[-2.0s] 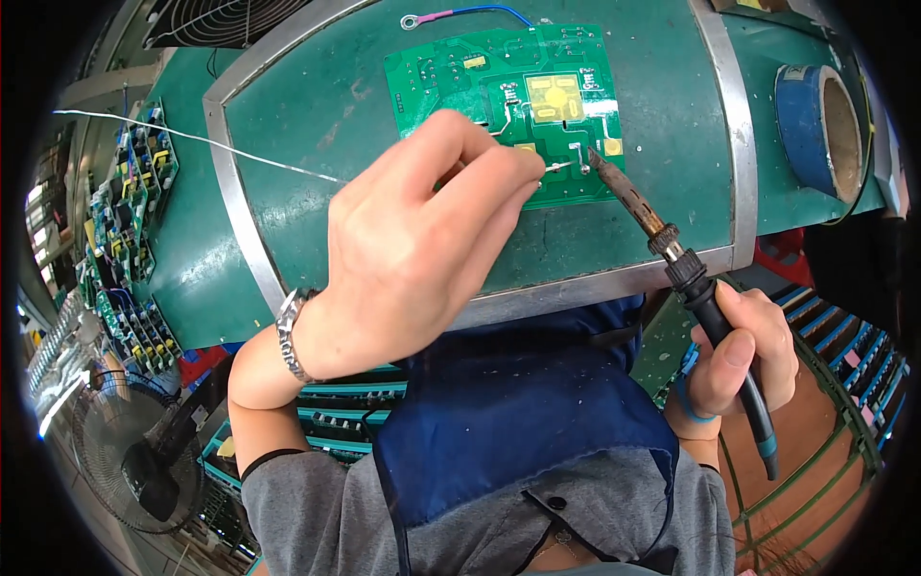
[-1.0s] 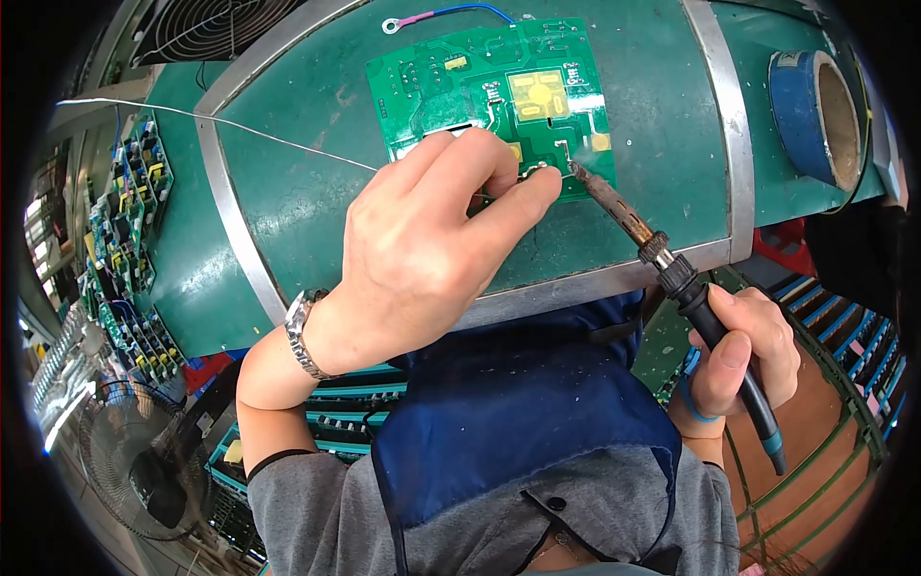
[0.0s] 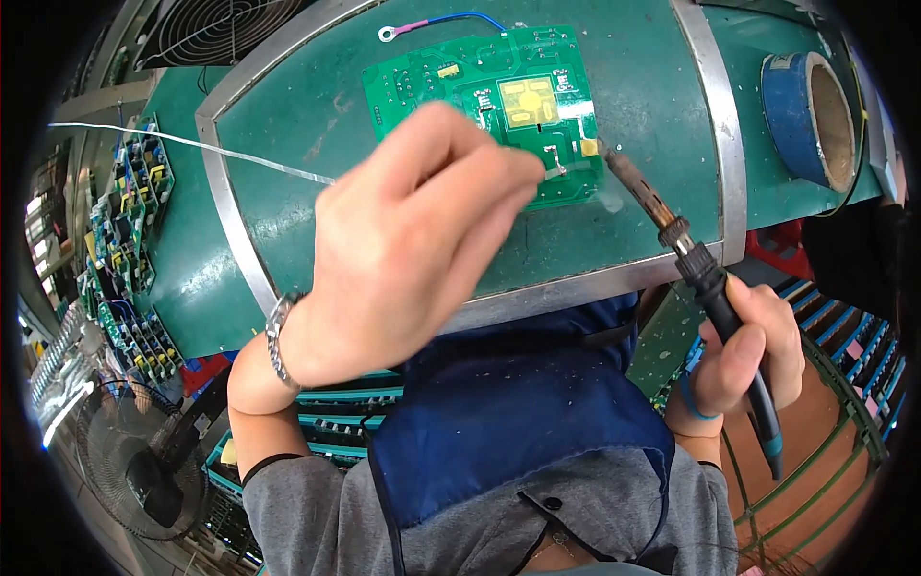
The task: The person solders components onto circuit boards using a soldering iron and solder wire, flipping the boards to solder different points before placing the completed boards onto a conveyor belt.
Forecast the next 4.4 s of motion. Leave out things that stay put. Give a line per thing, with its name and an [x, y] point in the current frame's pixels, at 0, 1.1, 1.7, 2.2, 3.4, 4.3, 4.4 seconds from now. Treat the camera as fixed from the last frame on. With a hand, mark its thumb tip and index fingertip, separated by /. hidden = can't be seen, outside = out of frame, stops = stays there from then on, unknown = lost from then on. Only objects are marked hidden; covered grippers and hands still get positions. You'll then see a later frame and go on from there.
soldering iron with black handle: [698, 266] [680, 260] [684, 309] [670, 307] [701, 276] [852, 243] [845, 234]
length of silver solder wire: [230, 153] [239, 150] [258, 183] [272, 181] [275, 178] [216, 167] [216, 167]
left hand: [506, 196]/[533, 177] [510, 195]/[542, 171] [527, 223]/[547, 208] [530, 212]/[548, 202] [530, 211]/[554, 196] [334, 98]/[330, 68] [378, 67]/[381, 49]
right hand: [740, 332]/[734, 284] [727, 315]/[722, 275] [726, 361]/[718, 322] [710, 358]/[706, 322] [772, 312]/[741, 274] [863, 276]/[860, 250] [862, 281]/[859, 251]

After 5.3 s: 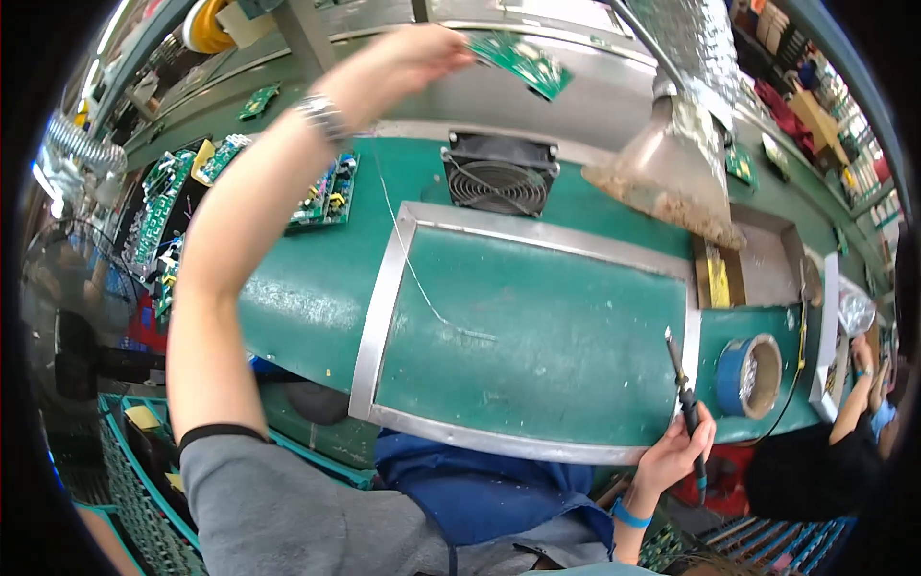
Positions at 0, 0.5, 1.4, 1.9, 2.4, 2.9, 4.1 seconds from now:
soldering iron with black handle: [688, 400] [689, 402] [684, 396] [688, 401] [656, 437] [637, 423] [641, 427]
length of silver solder wire: [403, 248] [403, 248] [403, 248] [403, 248] [441, 240] [467, 259] [467, 271]
green circuit board with blue lead: [521, 63] [533, 86] [533, 86] hidden hidden hidden hidden
green circuit board with blue lead: [224, 158] [224, 158] [303, 190] [583, 357] stops
left hand: [465, 45]/[470, 49] [526, 54]/[536, 48] [271, 191]/[274, 168] [578, 325]/[613, 301] [488, 340]/[498, 329] [573, 366]/[581, 357] [567, 367]/[582, 359]
right hand: [710, 423]/[699, 404] [710, 426]/[704, 406] [707, 421]/[696, 402] [712, 429]/[699, 404] [685, 459]/[676, 441] [658, 443]/[656, 430] [659, 451]/[663, 434]

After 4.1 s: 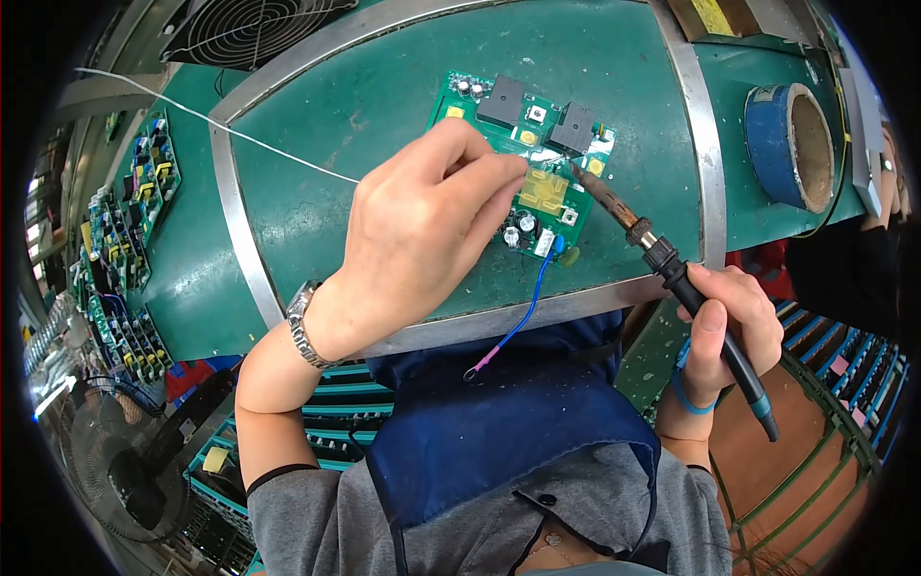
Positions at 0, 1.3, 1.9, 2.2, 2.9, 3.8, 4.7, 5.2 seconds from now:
soldering iron with black handle: [662, 256] [635, 253] [647, 276] [676, 277] [606, 275] [623, 293] [611, 264] [635, 273]
length of silver solder wire: [259, 144] [247, 202] [235, 204] [223, 183] [236, 206] [228, 221] [221, 209] [234, 167]
green circuit board with blue lead: [524, 158] [524, 158] [524, 158] [501, 159] [466, 153] stops
left hand: [503, 185]/[520, 165] [475, 227]/[477, 213] [454, 224]/[444, 189] [414, 199]/[410, 153] [448, 234]/[465, 207] [429, 242]/[447, 222] [407, 234]/[418, 205] [385, 241]/[407, 198]
right hand: [700, 300]/[701, 266] [682, 278]/[674, 254] [687, 306]/[683, 277] [725, 319]/[714, 280] [646, 305]/[646, 281] [668, 323]/[661, 294] [661, 289]/[650, 261] [703, 312]/[683, 279]

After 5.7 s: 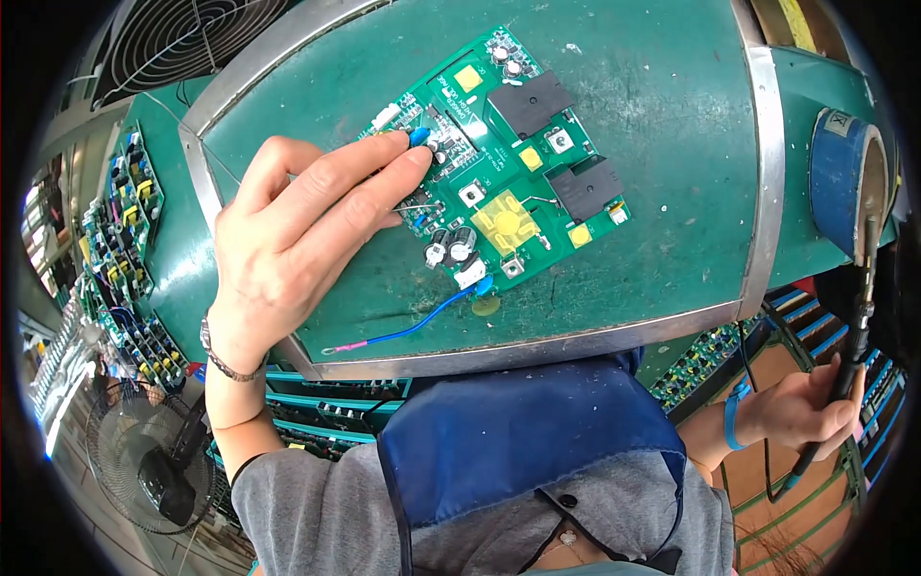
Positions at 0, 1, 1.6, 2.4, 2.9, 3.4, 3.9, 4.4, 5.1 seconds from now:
soldering iron with black handle: [856, 340] [819, 322] [764, 265] [717, 221] [739, 244] [733, 256] [722, 220] [748, 254] [672, 283]
length of silver solder wire: [209, 150] [171, 178] [225, 84] [240, 97] [232, 103] [173, 164] [240, 87] [228, 97] [184, 221]
green circuit board with blue lead: [494, 164] [499, 190] stops
left hand: [377, 212]/[414, 149] [419, 131]/[431, 117] [518, 77]/[523, 61] [504, 99]/[491, 93] [517, 92]/[497, 82] [451, 147]/[447, 134] [502, 87]/[514, 64] [493, 80]/[500, 56] [406, 272]/[396, 263]
right hand: [846, 411]/[857, 376] [826, 390]/[836, 343] [815, 341]/[803, 281] [796, 283]/[762, 233] [799, 311]/[773, 254] [797, 326]/[776, 270] [797, 282]/[768, 228] [820, 335]/[791, 268] [758, 368]/[730, 289]

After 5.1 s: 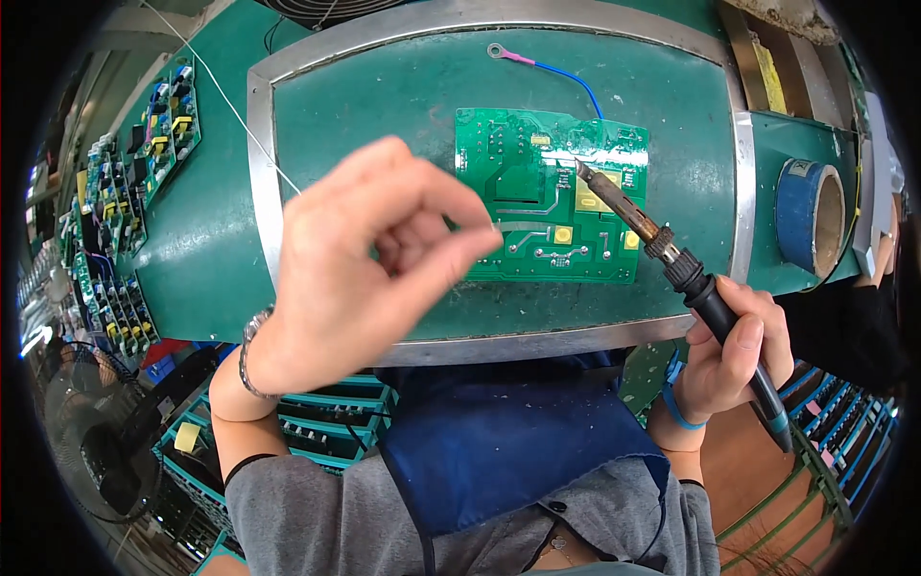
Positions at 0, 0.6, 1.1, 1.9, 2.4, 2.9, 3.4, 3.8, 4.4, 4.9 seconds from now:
soldering iron with black handle: [685, 272] [683, 286] [651, 295] [639, 294] [638, 309] [620, 320] [595, 310] [643, 333] [623, 332] [604, 337]
length of silver solder wire: [259, 144] [248, 160] [274, 158] [279, 150] [289, 146] [271, 150] [232, 175] [276, 241] [276, 200] [276, 200]
left hand: [471, 250]/[471, 237] [439, 194]/[452, 172] [481, 202]/[494, 188] [503, 207]/[517, 191] [496, 225]/[522, 207] [477, 234]/[498, 214] [436, 271]/[456, 243] [474, 357]/[504, 343] [481, 258]/[500, 239] [472, 261]/[488, 242]
right hand: [755, 321]/[725, 278] [746, 339]/[724, 293] [701, 349]/[694, 303] [675, 345]/[681, 313] [670, 362]/[678, 327] [650, 368]/[660, 334] [626, 355]/[632, 324] [677, 385]/[676, 349] [655, 379]/[661, 347] [639, 382]/[645, 350]

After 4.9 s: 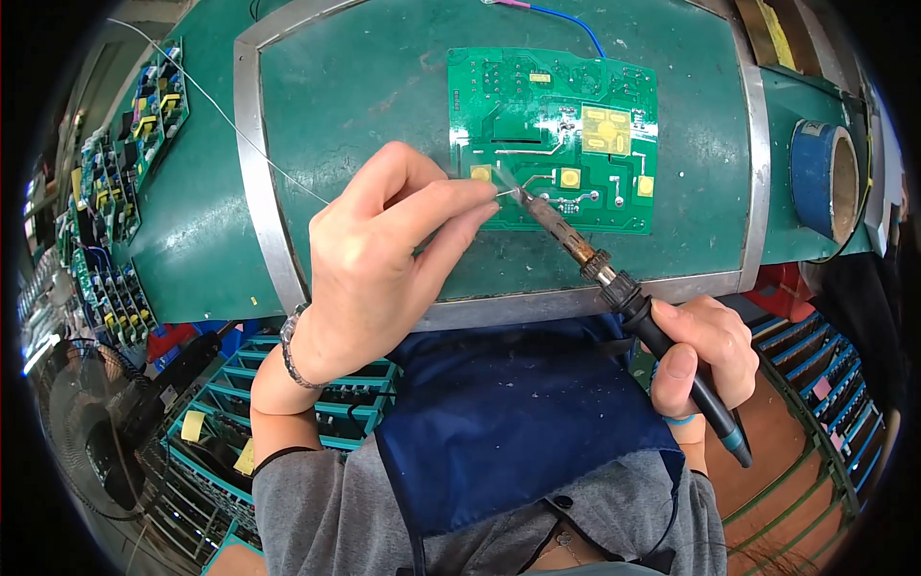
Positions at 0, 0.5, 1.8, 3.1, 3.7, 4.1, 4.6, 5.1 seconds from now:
soldering iron with black handle: [620, 291] [612, 306] [639, 309] [667, 306] [675, 306] [697, 293] [695, 295] [699, 306]
length of silver solder wire: [259, 151] [235, 165] [269, 144] [294, 126] [306, 128] [294, 121] [310, 114] [305, 121]
left hand: [471, 211]/[488, 186] [449, 221]/[462, 192] [494, 236]/[515, 209] [518, 230]/[557, 205] [518, 235]/[564, 217] [555, 218]/[579, 201] [549, 217]/[587, 197] [536, 217]/[583, 193]
right hand: [660, 342]/[666, 306] [645, 362]/[653, 327] [672, 366]/[680, 327] [701, 357]/[706, 321] [713, 361]/[715, 322] [734, 346]/[732, 307] [736, 340]/[730, 306] [742, 352]/[734, 317]

